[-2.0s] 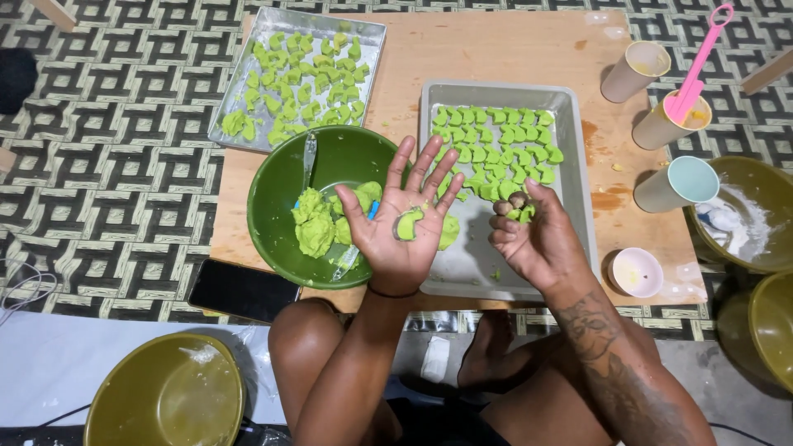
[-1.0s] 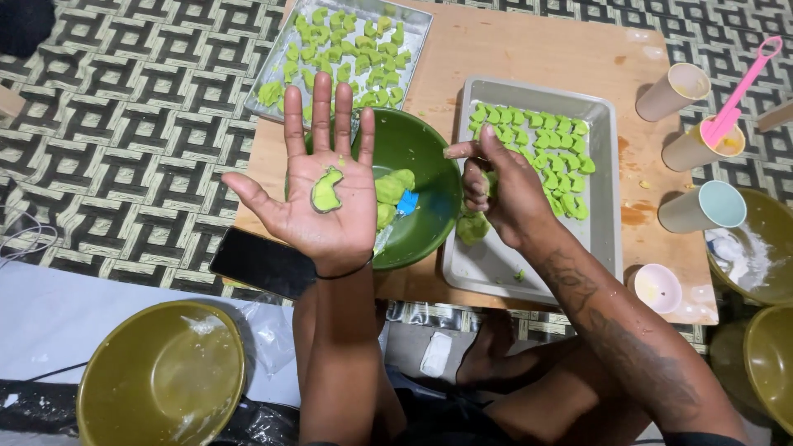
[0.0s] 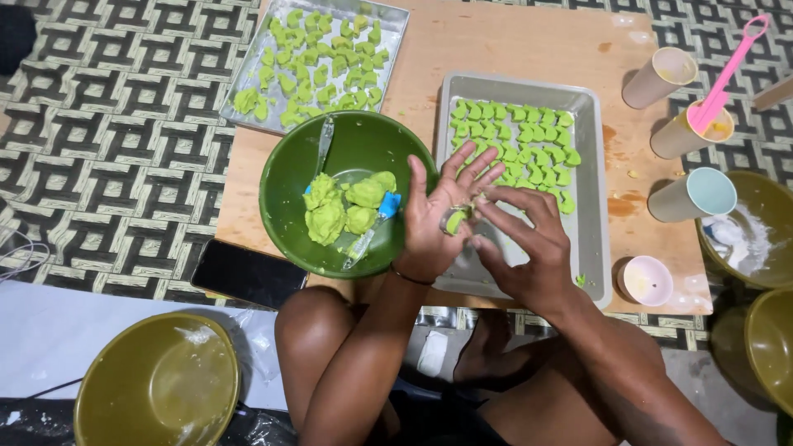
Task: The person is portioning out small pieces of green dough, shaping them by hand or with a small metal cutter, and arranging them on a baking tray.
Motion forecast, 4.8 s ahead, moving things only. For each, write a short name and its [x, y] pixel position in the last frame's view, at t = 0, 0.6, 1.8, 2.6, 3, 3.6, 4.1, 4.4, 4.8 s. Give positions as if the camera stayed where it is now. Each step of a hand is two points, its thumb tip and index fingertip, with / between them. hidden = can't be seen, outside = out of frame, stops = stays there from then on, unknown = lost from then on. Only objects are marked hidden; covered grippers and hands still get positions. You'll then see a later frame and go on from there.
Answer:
small metal crescent cutter: [452, 221] [471, 233] [473, 236] [472, 232] [469, 233] [477, 235] [538, 203] [535, 210] [534, 213]
green dough crescent: [455, 222] [471, 234] [474, 235] [475, 230] [472, 231] [508, 214] [539, 200] [538, 208] [536, 210]
left hand: [405, 161]/[472, 135] [434, 164]/[503, 162] [482, 243]/[441, 174] [437, 164]/[468, 195] [429, 167]/[471, 194] [426, 174]/[470, 189] [545, 229]/[531, 183] [527, 223]/[534, 197] [524, 218]/[533, 195]
right hand: [471, 236]/[475, 200] [480, 235]/[479, 225] [483, 236]/[468, 221] [486, 234]/[499, 179] [481, 235]/[507, 175] [483, 241]/[501, 183] [546, 208]/[541, 187] [535, 220]/[536, 207] [538, 222]/[532, 212]

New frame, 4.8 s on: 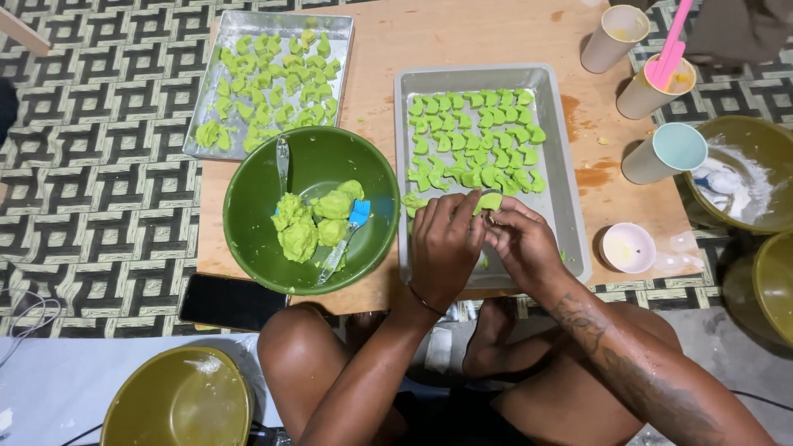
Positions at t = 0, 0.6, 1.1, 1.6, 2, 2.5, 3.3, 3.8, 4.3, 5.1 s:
small metal crescent cutter: [487, 206] [501, 212] [545, 212] [543, 215] [542, 218] [544, 219] [544, 215] [546, 213] [543, 213] [538, 213]
green dough crescent: [488, 202] [496, 213] [541, 210] [539, 213] hidden hidden [539, 213] [547, 211] [544, 212] [538, 212]
left hand: [474, 213]/[477, 190] [483, 225]/[484, 183] [528, 220]/[535, 189] stops
right hand: [496, 213]/[488, 203] [526, 220]/[518, 199] [573, 237]/[554, 221] [563, 235]/[553, 232] [557, 233]/[551, 228] [557, 234]/[549, 228] [563, 234]/[554, 220] [551, 231]/[546, 231] [577, 227]/[569, 218] [551, 230]/[553, 235]

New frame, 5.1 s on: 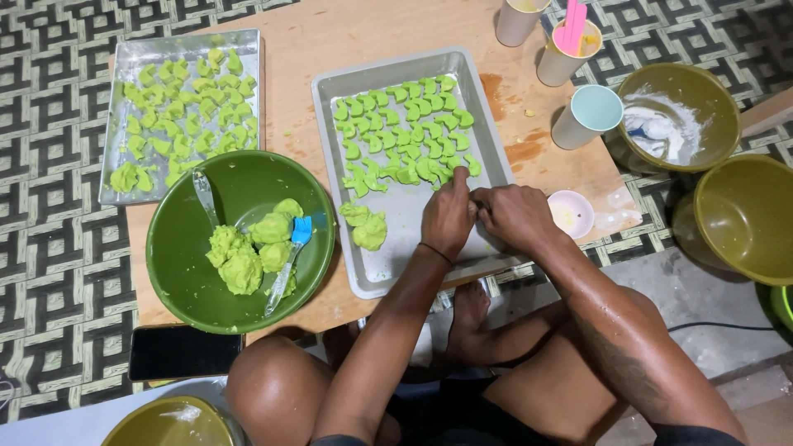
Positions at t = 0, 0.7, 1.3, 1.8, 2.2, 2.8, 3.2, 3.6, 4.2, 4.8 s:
small metal crescent cutter: [471, 195] [468, 196] [470, 195] [473, 194] [467, 191] [434, 139] [364, 143] [371, 173] [428, 258] [417, 255]
left hand: [467, 205]/[465, 177] [457, 205]/[456, 176] [464, 209]/[461, 169] [465, 209]/[459, 172] [456, 206]/[456, 187] [429, 160]/[411, 129] [361, 165]/[326, 132] [360, 196]/[364, 169] [412, 255]/[414, 263] [421, 283]/[411, 275]
right hand: [485, 209]/[489, 214] [506, 194]/[493, 187] [478, 212]/[480, 214] [482, 209]/[480, 212] [505, 197]/[495, 195] [477, 195]/[476, 186] [472, 191]/[479, 182] [426, 194]/[409, 169] [355, 225]/[343, 205] [362, 227]/[350, 217]

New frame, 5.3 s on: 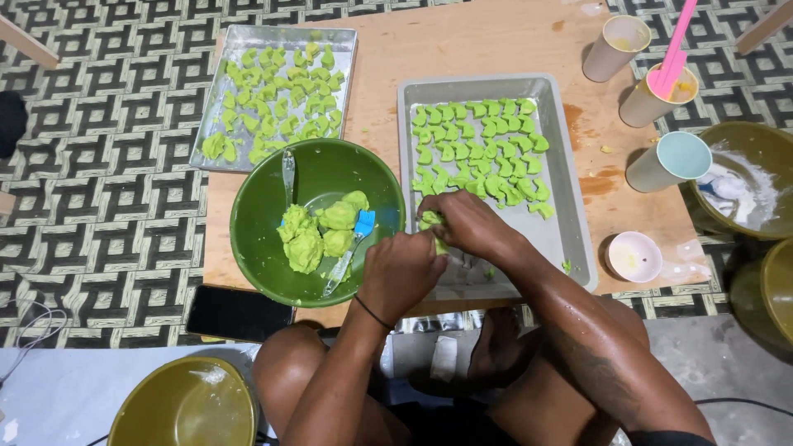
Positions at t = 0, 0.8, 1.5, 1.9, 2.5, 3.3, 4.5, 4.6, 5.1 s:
small lump of green dough: [431, 222] [442, 214] [446, 207] [450, 202] [409, 227] [446, 246] [463, 249] stops
left hand: [443, 258]/[421, 262] [420, 226]/[414, 208] [420, 197]/[406, 178] [314, 183]/[382, 143] [331, 190]/[395, 143] [383, 201]/[443, 154] [405, 198]/[450, 160] [407, 202]/[448, 165] [423, 198]/[455, 201]
right hand: [440, 231]/[421, 216] [439, 230]/[432, 210] [435, 222]/[426, 201] [473, 195]/[454, 180] [408, 234]/[403, 209] [513, 231]/[507, 162] [543, 218]/[522, 147] [511, 227]/[504, 152] [526, 261]/[491, 168]

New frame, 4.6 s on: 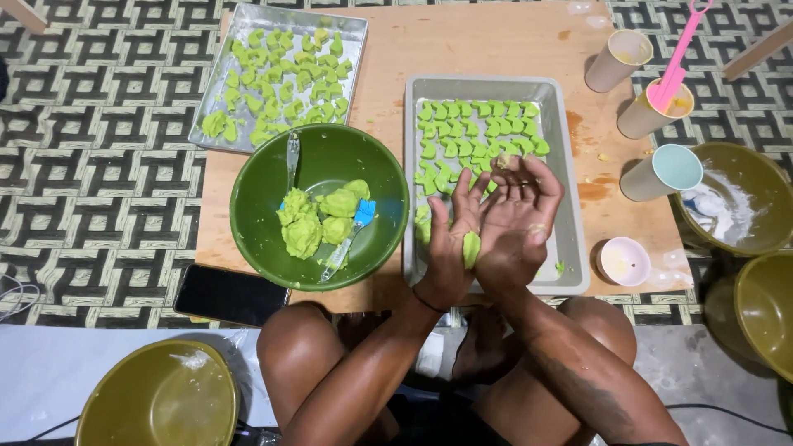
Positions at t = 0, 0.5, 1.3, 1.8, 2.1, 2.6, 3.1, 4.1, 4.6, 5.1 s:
small metal crescent cutter: [477, 256] [477, 256] [477, 256] [477, 256] [477, 256] [475, 251] [493, 225] [443, 235] [438, 237] [438, 241]
small lump of green dough: [471, 249] [465, 249] [457, 247] [456, 241] [408, 217] [406, 225] [404, 226] [436, 231] [435, 234] [434, 237]
left hand: [426, 199]/[467, 165] [435, 197]/[470, 202] [430, 183]/[462, 196] [420, 174]/[477, 189] [406, 168]/[439, 125] [395, 200]/[438, 120] [365, 185]/[432, 122] [373, 179]/[466, 133] [372, 179]/[468, 137] [369, 179]/[477, 140]
right hand: [538, 231]/[532, 156] [554, 266]/[521, 171] [526, 248]/[481, 168] [553, 228]/[498, 149] [553, 164]/[555, 146] [487, 257]/[472, 241] [500, 232]/[493, 213] [438, 248]/[451, 215] [434, 256]/[447, 212] [470, 249]/[471, 222]

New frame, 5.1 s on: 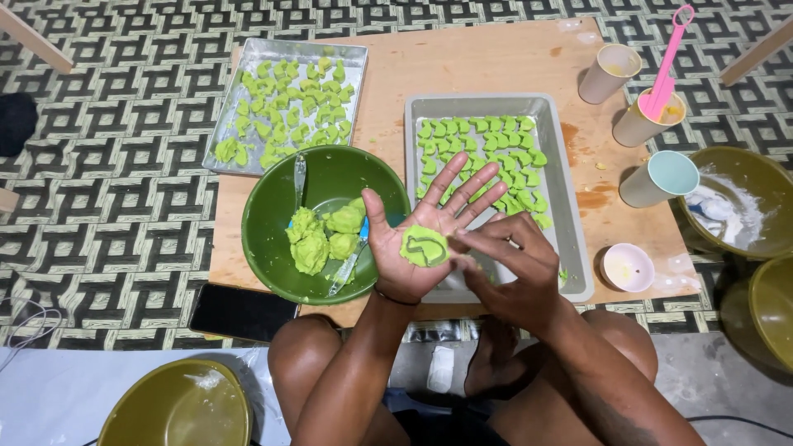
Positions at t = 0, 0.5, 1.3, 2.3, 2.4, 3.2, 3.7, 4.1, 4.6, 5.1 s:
small metal crescent cutter: [425, 249] [431, 247] [438, 247] [444, 247] [444, 247] [450, 254] [432, 248] [422, 239] [423, 244] [434, 243]
small lump of green dough: [425, 247] [429, 246] [436, 247] [442, 247] [442, 247] [449, 254] [435, 249] [424, 239] [426, 247] [438, 252]
left hand: [360, 194]/[462, 153] [371, 191]/[465, 155] [387, 200]/[453, 150] [384, 194]/[454, 157] [389, 194]/[451, 156] [426, 193]/[464, 173] [385, 185]/[460, 163] [358, 189]/[425, 154] [358, 210]/[401, 154] [390, 230]/[400, 153]
right hand: [459, 256]/[458, 231] [446, 262]/[443, 238] [452, 253]/[450, 236] [475, 237]/[460, 210] [470, 242]/[457, 211] [465, 240]/[460, 232] [503, 224]/[480, 217] [452, 264]/[438, 230] [452, 261]/[433, 253] [450, 254]/[438, 263]

